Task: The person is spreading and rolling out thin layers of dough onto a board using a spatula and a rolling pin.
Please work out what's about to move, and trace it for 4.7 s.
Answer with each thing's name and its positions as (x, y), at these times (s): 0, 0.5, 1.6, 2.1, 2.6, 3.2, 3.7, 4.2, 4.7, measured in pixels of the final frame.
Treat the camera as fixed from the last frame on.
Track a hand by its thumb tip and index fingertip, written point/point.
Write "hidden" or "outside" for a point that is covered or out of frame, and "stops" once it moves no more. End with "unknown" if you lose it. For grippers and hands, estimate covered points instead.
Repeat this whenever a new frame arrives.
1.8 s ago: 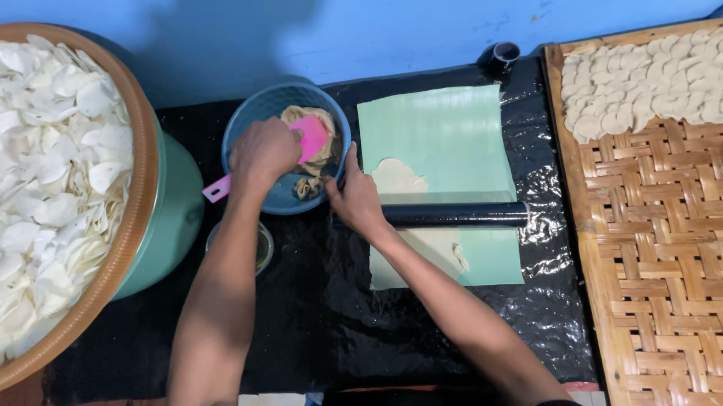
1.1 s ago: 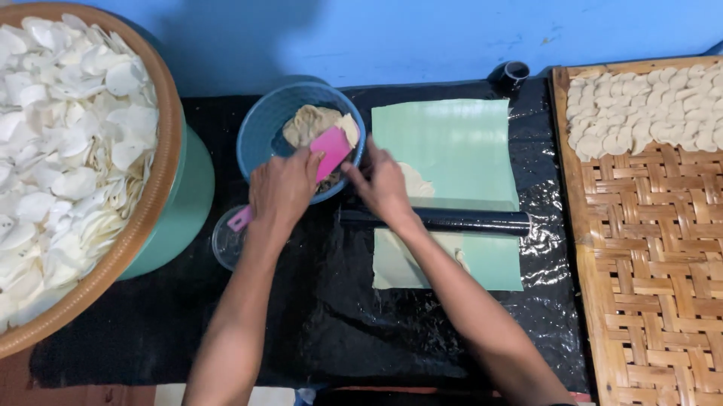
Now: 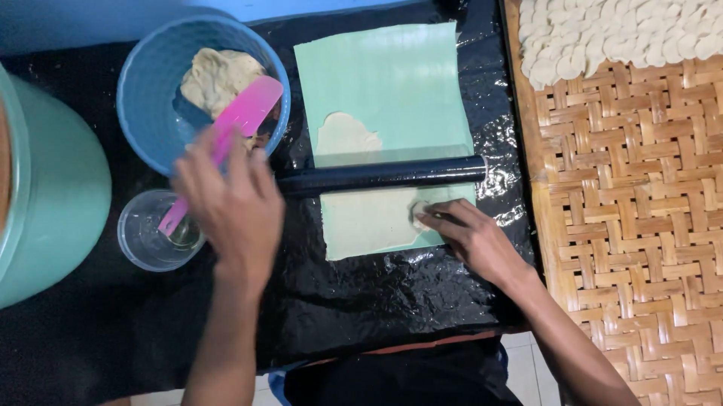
black rolling pin: (378, 176) (376, 176) (382, 231) (384, 252) (385, 210) (385, 202) (390, 230) (387, 241) (385, 188)
small lump of dough: (421, 214) (405, 196) stops
left hand: (259, 152)/(238, 130) (373, 194)/(372, 162) (388, 260)/(380, 214) (359, 264)/(369, 234) (372, 227)/(369, 188) (385, 192)/(359, 144) (375, 256)/(367, 216) (361, 257)/(368, 230) (372, 206)/(364, 166)
right hand: (446, 234)/(420, 216) (456, 224)/(471, 201) (432, 237)/(453, 196) (452, 273)/(451, 245) (435, 218)/(438, 182) (436, 179)/(445, 143) (445, 248)/(453, 211) (445, 258)/(458, 230) (431, 193)/(433, 159)

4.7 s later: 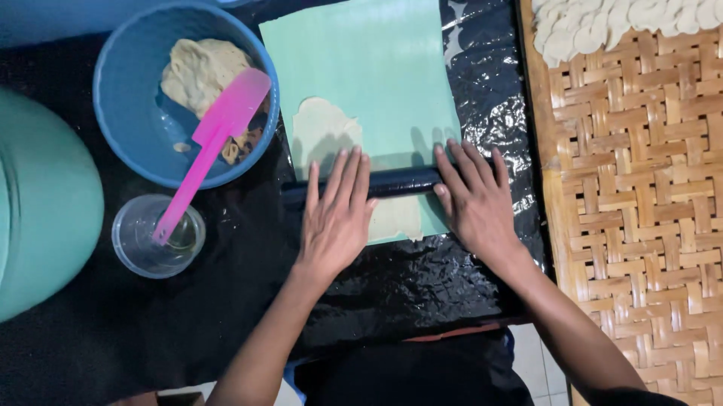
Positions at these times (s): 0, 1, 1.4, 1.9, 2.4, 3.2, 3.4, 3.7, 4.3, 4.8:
black rolling pin: (387, 183) (404, 220) (403, 186) (408, 202) (408, 185) (406, 153) (404, 141) (408, 137) (417, 203) (414, 177)
left hand: (375, 203)/(365, 161) (399, 238)/(390, 199) (407, 172)/(380, 122) (413, 206)/(382, 160) (414, 170)/(381, 116) (399, 119)/(365, 68) (397, 88)/(357, 36) (403, 144)/(384, 122) (398, 227)/(387, 191) (407, 169)/(376, 119)
right hand: (437, 187)/(439, 151) (443, 220)/(453, 180) (442, 154)/(448, 114) (431, 209)/(434, 169) (427, 175)/(437, 131) (427, 102)/(434, 61) (436, 65)/(445, 24) (452, 34)/(465, 8) (432, 214)/(432, 185) (421, 167)/(435, 124)

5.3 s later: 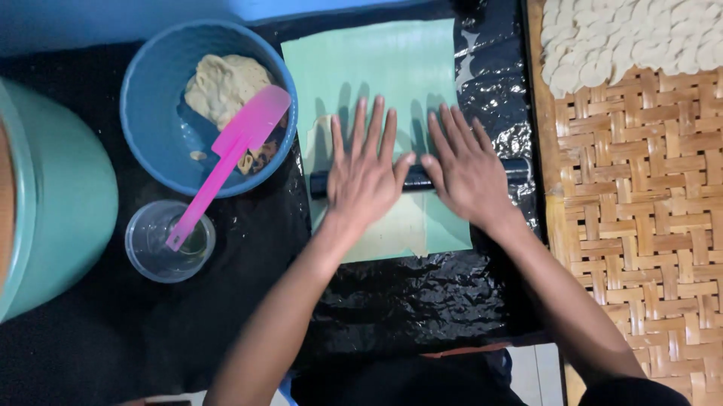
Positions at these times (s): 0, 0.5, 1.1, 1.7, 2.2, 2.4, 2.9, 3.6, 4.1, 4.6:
black rolling pin: (419, 178) (421, 197) (421, 171) (420, 147) (421, 125) (424, 135) (422, 202) (426, 219) (426, 257) (428, 289)
left hand: (413, 154)/(388, 107) (414, 204)/(388, 157) (412, 140)/(387, 90) (415, 94)/(387, 43) (394, 147)/(391, 112) (394, 157)/(389, 118) (404, 202)/(378, 162) (405, 216)/(376, 168) (397, 287)/(387, 245) (390, 307)/(376, 277)
right hand: (425, 159)/(437, 114) (425, 209)/(440, 166) (424, 155)/(435, 114) (426, 108)/(436, 68) (450, 49)/(463, 29) (459, 66)/(468, 49) (425, 173)/(453, 127) (434, 214)/(459, 171) (447, 284)/(458, 249) (449, 283)/(453, 271)

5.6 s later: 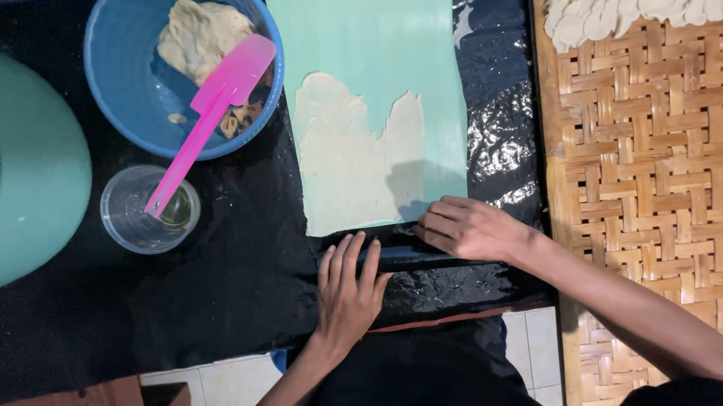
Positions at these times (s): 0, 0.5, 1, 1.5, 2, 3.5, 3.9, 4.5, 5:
pink spatula: (214, 113) (214, 113) (214, 113) (214, 113) (214, 113) (214, 113) (214, 113) (200, 129) (164, 124)
black rolling pin: (423, 255) (421, 252) (426, 253) (413, 171) (411, 139) (410, 120) (403, 83) (391, 100) (416, 103)
left hand: (387, 274)/(375, 241) (388, 271)/(375, 237) (399, 269)/(397, 238) (386, 194)/(390, 158) (405, 139)/(371, 86) (403, 85)/(372, 30) (399, 9)/outside (202, 171)/(169, 143) (125, 147)/(130, 134)
right hand: (443, 234)/(422, 225) (440, 164)/(435, 152) (427, 157)/(431, 152) (463, 156)/(470, 141) (443, 104)/(451, 58) (432, 91)/(446, 48) (433, 6)/outside (426, 38)/outside (312, 73)/(315, 36)

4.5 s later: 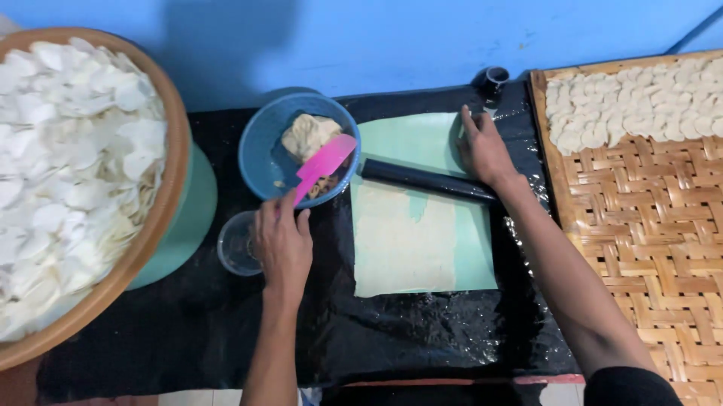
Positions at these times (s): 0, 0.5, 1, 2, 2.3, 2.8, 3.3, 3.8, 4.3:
pink spatula: (303, 187) (284, 181) (314, 155) (306, 159) (309, 159) (305, 171) (301, 175) (303, 180) (313, 192)
black rolling pin: (434, 183) (452, 181) stops
small pinch of dough: hidden hidden hidden hidden hidden hidden hidden (347, 147) (368, 160)
left hand: (304, 211)/(290, 190) (269, 188)/(270, 182) (297, 158)/(300, 162) (315, 151)/(292, 156) (319, 161)/(303, 158) (317, 171)/(306, 167) (312, 172)/(298, 169) (321, 175)/(309, 168) (325, 188)/(309, 191)
right hand: (461, 142)/(464, 105) (381, 158)/(385, 136) (345, 174)/(357, 147) (344, 175)/(349, 145) (343, 176)/(351, 146) (345, 176)/(351, 150) (344, 176)/(353, 145) (345, 176)/(352, 146) (361, 163)/(365, 146)

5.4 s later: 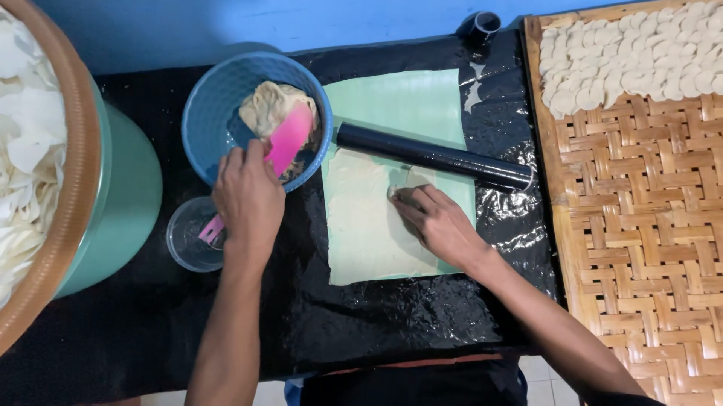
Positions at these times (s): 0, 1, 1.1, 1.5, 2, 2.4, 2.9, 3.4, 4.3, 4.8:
black rolling pin: (434, 156) (448, 176) (434, 197) (421, 220) (418, 200) (422, 215) (422, 225) (421, 219) (421, 233) (421, 196)
green plastic mat: (398, 175) (413, 204) stops
small pinch of dough: (393, 193) (411, 224) (411, 224) hidden hidden hidden hidden hidden hidden hidden
left hand: (267, 163)/(264, 150) (411, 193)/(422, 163) (407, 219)/(407, 183) (396, 242)/(398, 209) (411, 206)/(391, 159) (399, 238)/(400, 202) (407, 251)/(394, 211) (414, 240)/(389, 192) (417, 262)/(394, 219) (422, 180)/(394, 140)
right hand: (411, 218)/(395, 197) (484, 278)/(497, 257) (494, 270)/(510, 258) (443, 223)/(450, 187) (438, 176)/(447, 141) (447, 206)/(460, 164) (440, 230)/(455, 188) (437, 217)/(453, 175) (435, 247)/(456, 205) (432, 174)/(446, 135)

